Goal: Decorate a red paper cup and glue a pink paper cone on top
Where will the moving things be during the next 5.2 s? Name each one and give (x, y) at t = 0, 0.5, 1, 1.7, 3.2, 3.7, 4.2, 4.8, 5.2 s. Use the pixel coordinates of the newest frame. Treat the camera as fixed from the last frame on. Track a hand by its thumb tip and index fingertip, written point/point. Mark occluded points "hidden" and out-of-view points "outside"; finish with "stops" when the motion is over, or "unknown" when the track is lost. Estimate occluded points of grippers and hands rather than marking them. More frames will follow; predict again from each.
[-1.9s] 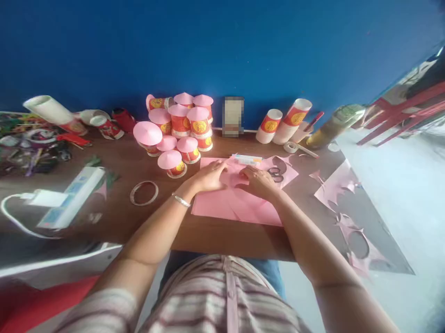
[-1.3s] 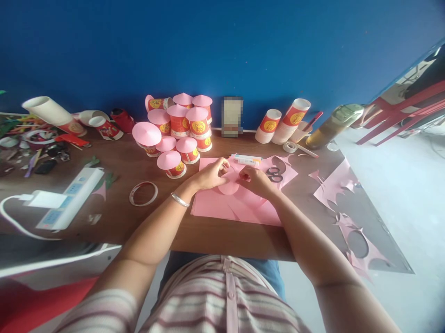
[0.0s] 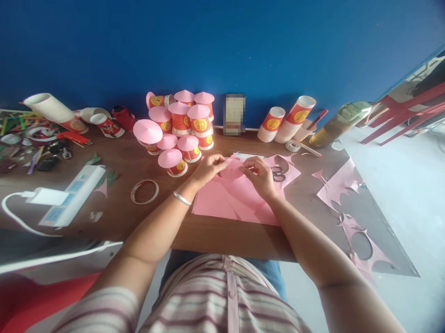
left hand: (232, 163)/(226, 167) (235, 172)/(230, 174) (236, 174)/(233, 176) (238, 171)/(235, 175) (236, 176)/(235, 174) (234, 166)/(228, 171) (233, 163)/(227, 168) (238, 166)/(230, 173) (238, 167)/(231, 173)
right hand: (240, 167)/(243, 170) (238, 167)/(245, 173) (237, 171)/(243, 175) (236, 176)/(237, 170) (237, 171)/(240, 176) stops

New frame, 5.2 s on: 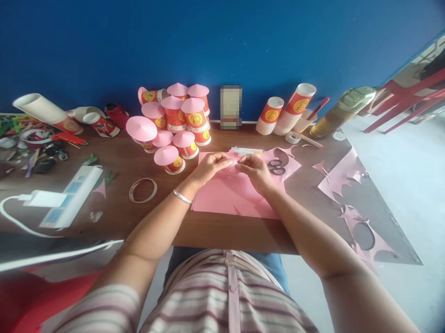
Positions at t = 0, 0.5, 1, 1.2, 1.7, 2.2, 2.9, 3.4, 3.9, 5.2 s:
left hand: (236, 161)/(229, 168) (236, 170)/(232, 160) (233, 165)/(233, 160) (234, 168)/(234, 160) (237, 172)/(236, 162) (234, 169)/(234, 162) (233, 171)/(232, 160) (233, 173)/(233, 162) (233, 170)/(232, 160) (233, 164)/(232, 158)
right hand: (236, 166)/(240, 164) (237, 165)/(240, 159) (238, 166)/(240, 160) (239, 166)/(240, 160) (236, 169)/(236, 161) (237, 170)/(235, 161) (240, 158)/(235, 162) (234, 165)/(239, 173) (236, 163)/(239, 171) unknown

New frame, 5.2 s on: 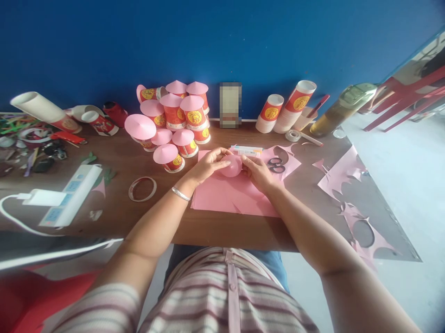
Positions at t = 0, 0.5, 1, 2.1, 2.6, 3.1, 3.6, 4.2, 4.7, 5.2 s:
left hand: (232, 162)/(231, 157) (233, 160)/(231, 156) (230, 156)/(229, 156) (234, 163)/(233, 167) (230, 154)/(236, 161) (231, 158)/(237, 160) (228, 157)/(230, 161) (227, 154)/(230, 158) (227, 151)/(229, 157) (221, 148)/(224, 154)

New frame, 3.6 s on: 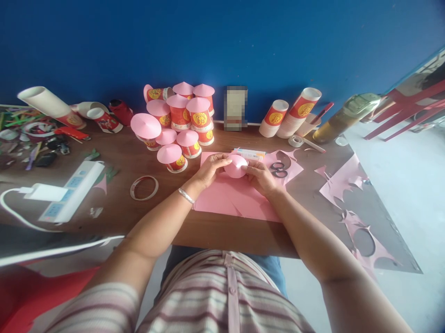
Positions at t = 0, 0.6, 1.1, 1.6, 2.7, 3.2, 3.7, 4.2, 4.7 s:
left hand: (232, 160)/(234, 163) (231, 156)/(234, 161) (231, 154)/(233, 160) (225, 150)/(228, 156) (236, 158)/(232, 152) (236, 161)/(235, 153) (237, 162)/(236, 154) stops

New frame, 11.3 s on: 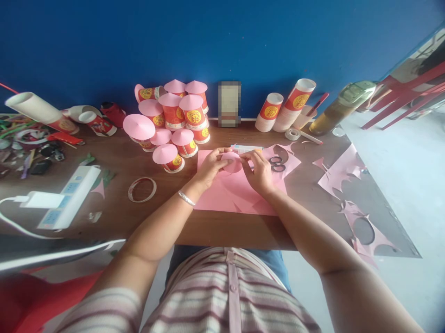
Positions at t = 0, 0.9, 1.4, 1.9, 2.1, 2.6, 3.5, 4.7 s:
pink paper circle shaped into a cone: (232, 161) (233, 163) (232, 163) (233, 164) (233, 163) (233, 158) (200, 169) (201, 166)
left hand: (235, 159)/(230, 152) (234, 159)/(231, 152) (233, 160)/(232, 151) (234, 161)/(233, 151) (233, 162)/(233, 151) (227, 157)/(226, 150) (193, 170)/(191, 162) (206, 172)/(203, 160)
right hand: (243, 158)/(240, 161) (240, 157)/(241, 154) (239, 159)/(239, 152) (238, 162)/(237, 153) (238, 162)/(237, 153) (243, 158)/(243, 150) (235, 165)/(235, 162) (235, 162)/(237, 170)

